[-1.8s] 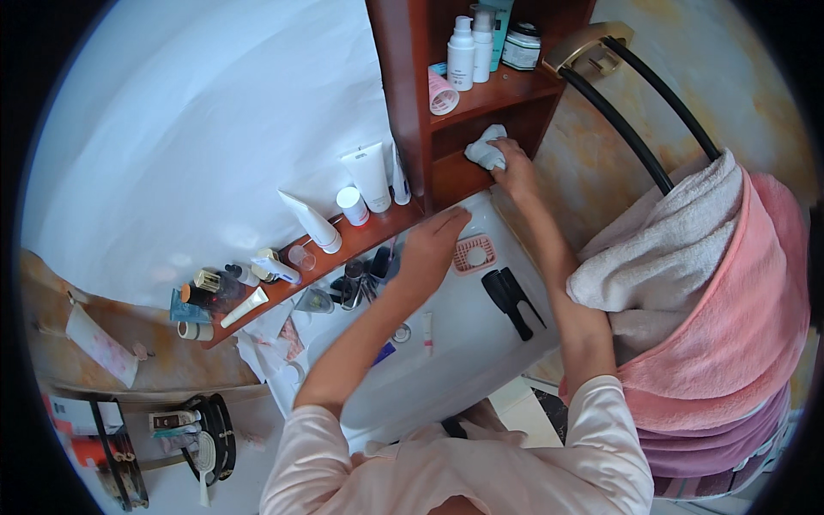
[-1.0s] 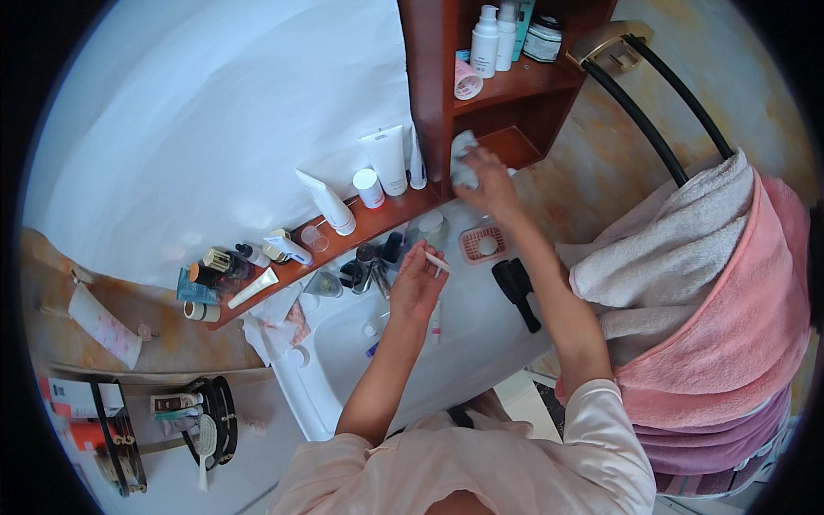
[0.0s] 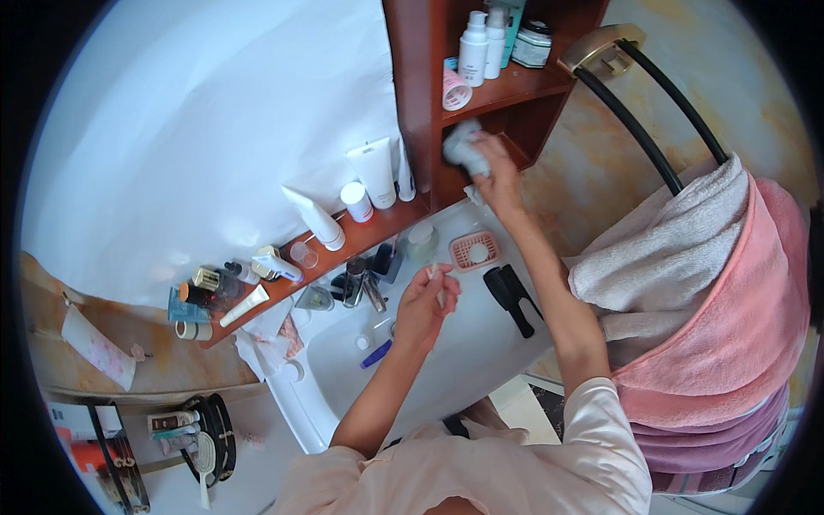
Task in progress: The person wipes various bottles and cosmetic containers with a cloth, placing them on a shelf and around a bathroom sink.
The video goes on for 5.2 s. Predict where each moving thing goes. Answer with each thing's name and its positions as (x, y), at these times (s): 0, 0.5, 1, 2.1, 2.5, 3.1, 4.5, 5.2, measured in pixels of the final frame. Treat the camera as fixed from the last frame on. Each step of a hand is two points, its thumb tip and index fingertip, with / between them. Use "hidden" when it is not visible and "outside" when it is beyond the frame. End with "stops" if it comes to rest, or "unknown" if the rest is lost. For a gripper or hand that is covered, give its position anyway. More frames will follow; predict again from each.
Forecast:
white cleaning cloth: (465, 148) (444, 148) (487, 123) (487, 153) (497, 145) (523, 178) (460, 196) (497, 144)
thin white cosmetic sticks: (436, 283) hidden hidden hidden hidden hidden (400, 324) (406, 308)
left hand: (436, 272)/(448, 268) (433, 264)/(448, 276) (448, 267)/(462, 279) (425, 294)/(438, 304) (426, 300)/(440, 310) (422, 293)/(438, 303) (387, 301)/(404, 303) (395, 293)/(412, 297)
right hand: (478, 167)/(472, 140) (447, 154)/(433, 132) (496, 127)/(487, 116) (488, 179)/(488, 158) (495, 160)/(503, 145) (515, 191)/(523, 173) (474, 212)/(471, 186) (496, 151)/(501, 137)

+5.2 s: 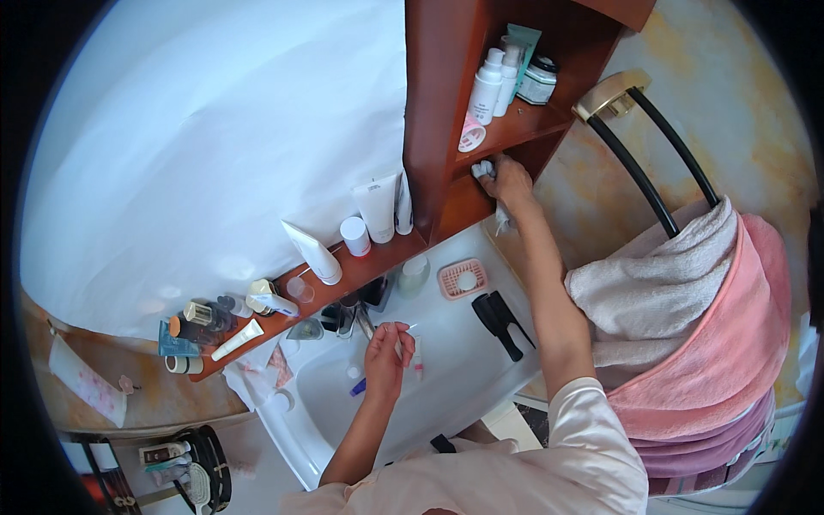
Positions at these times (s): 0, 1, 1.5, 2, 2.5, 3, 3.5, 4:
white cleaning cloth: (485, 173) (442, 216) (504, 197) (477, 183) (503, 165) (506, 169) (496, 169) (451, 202)
thin white cosmetic sticks: (400, 340) (422, 344) (426, 345) (418, 348) (421, 354) (412, 361) (402, 361) (396, 354)
left hand: (389, 325)/(406, 329) (415, 321)/(431, 319) (421, 327)/(437, 328) (413, 329)/(429, 329) (418, 336)/(434, 337) (409, 340)/(426, 343) (395, 343)/(412, 343) (391, 337)/(406, 337)
right hand: (484, 179)/(489, 165) (453, 240)/(444, 218) (511, 208)/(512, 192) (489, 189)/(488, 172) (514, 186)/(505, 162) (516, 179)/(510, 166) (494, 178)/(493, 166) (463, 163)/(469, 141)

